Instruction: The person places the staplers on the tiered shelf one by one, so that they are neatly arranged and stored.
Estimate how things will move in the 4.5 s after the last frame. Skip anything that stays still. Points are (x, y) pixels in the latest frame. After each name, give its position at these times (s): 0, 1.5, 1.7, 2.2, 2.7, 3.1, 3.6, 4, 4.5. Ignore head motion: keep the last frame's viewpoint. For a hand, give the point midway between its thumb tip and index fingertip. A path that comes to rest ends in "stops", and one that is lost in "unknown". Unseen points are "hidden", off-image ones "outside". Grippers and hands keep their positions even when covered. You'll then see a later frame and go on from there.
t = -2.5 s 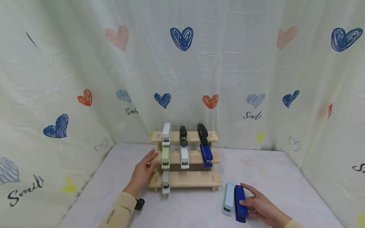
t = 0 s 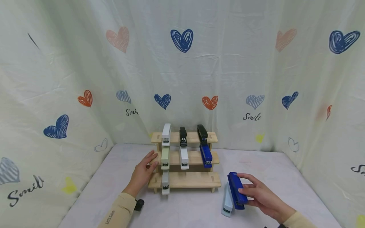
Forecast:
dark blue stapler: (237, 190) (188, 184) (187, 183) stops
right hand: (237, 184) (186, 177) (185, 177) (186, 185) (185, 182) (186, 181) (185, 182) (187, 182) (215, 183)

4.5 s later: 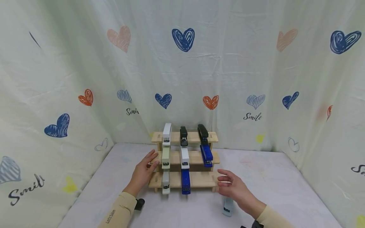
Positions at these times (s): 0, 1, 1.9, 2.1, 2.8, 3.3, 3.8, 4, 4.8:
light blue stapler: (228, 205) (230, 199) (229, 198) (229, 198) (232, 198) (234, 191) (223, 188) (219, 188) (212, 183)
right hand: (216, 182) (227, 194) (227, 194) (227, 194) (230, 197) (232, 190) (220, 187) (214, 186) (210, 184)

